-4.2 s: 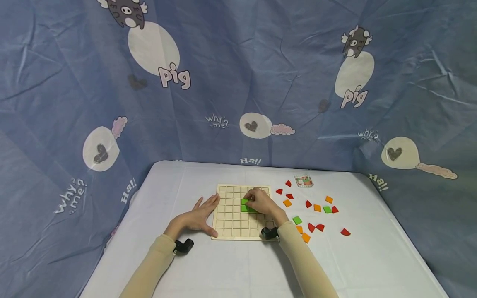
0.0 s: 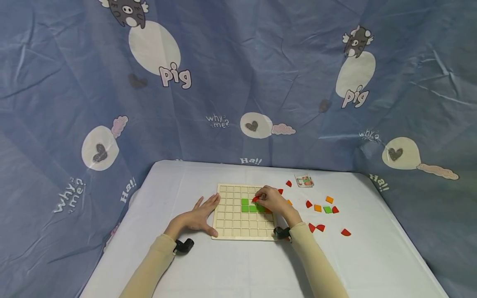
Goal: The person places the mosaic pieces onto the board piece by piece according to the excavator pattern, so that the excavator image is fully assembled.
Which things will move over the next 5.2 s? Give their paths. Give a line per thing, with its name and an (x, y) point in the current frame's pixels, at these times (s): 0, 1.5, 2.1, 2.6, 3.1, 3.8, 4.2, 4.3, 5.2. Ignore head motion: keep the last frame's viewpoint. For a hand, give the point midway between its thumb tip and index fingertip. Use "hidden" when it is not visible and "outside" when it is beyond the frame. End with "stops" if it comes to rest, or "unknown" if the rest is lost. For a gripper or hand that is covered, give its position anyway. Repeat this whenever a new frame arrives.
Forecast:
red quarter-circle tile: (309, 204) (309, 204) (309, 204) (309, 204) (309, 204) (309, 204) (308, 204) (307, 204) (270, 209)
right hand: (251, 199) (247, 202) (281, 199) (309, 208) (318, 210) (312, 210) (303, 204) (303, 205) (267, 210)

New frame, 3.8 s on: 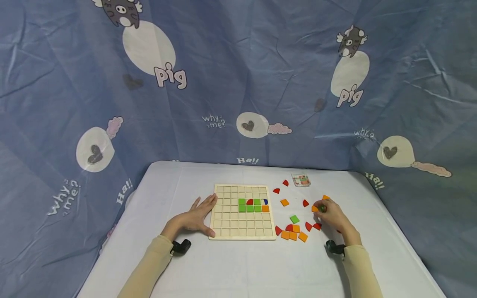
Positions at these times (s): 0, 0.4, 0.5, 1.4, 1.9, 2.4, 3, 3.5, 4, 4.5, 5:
red quarter-circle tile: (306, 203) (305, 203) (304, 203) (267, 208) (242, 215) stops
right hand: (309, 209) (300, 203) (299, 204) (263, 209) (238, 216) (237, 217) (259, 200) (259, 200) (259, 200) (265, 196) (258, 202)

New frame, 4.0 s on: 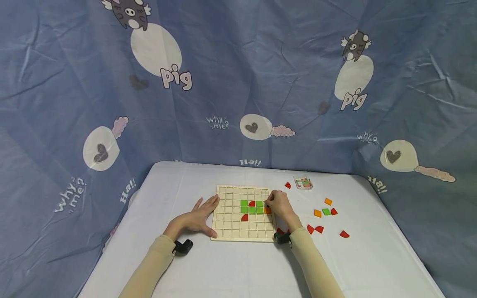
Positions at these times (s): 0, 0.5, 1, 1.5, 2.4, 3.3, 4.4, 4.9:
orange square tile: (317, 214) (317, 214) (317, 214) (317, 214) (317, 214) hidden (292, 208) (255, 215)
right hand: (262, 202) (267, 198) (261, 204) (260, 204) (261, 202) (302, 208) (285, 210) (249, 216)

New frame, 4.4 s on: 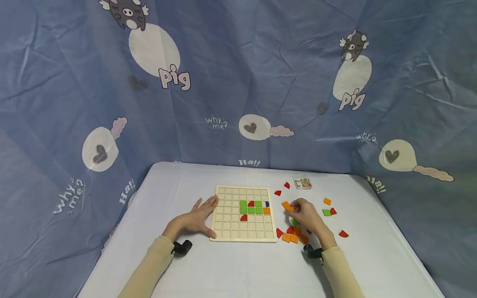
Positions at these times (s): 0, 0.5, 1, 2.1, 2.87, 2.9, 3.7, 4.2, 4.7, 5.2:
orange square tile: (291, 209) (254, 216) stops
orange square tile: (285, 204) (285, 204) (285, 204) (285, 204) (279, 205) (277, 206) (261, 217) stops
right hand: (284, 210) (248, 217) (246, 218) (281, 203) (274, 207) (272, 207) (255, 218) (254, 218) (273, 196) (273, 195)

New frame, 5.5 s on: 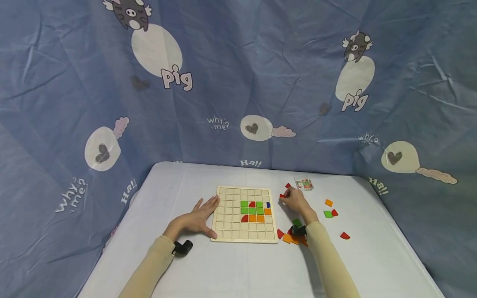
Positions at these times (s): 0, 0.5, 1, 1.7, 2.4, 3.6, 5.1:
red quarter-circle tile: (282, 196) (283, 196) (276, 206) (269, 217) stops
right hand: (278, 198) (276, 199) (269, 209) (263, 219) (263, 217) (284, 186) (282, 193)

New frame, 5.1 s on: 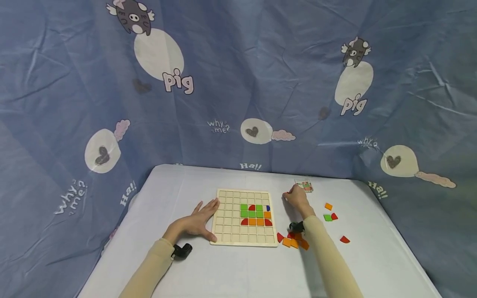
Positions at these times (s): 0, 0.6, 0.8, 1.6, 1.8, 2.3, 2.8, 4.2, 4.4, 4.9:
red quarter-circle tile: (285, 195) (288, 197) (289, 198) (273, 226) (271, 229) stops
right hand: (282, 196) (282, 198) (282, 200) (266, 228) (264, 231) (263, 230) (264, 230) (301, 206) (318, 204) (324, 207)

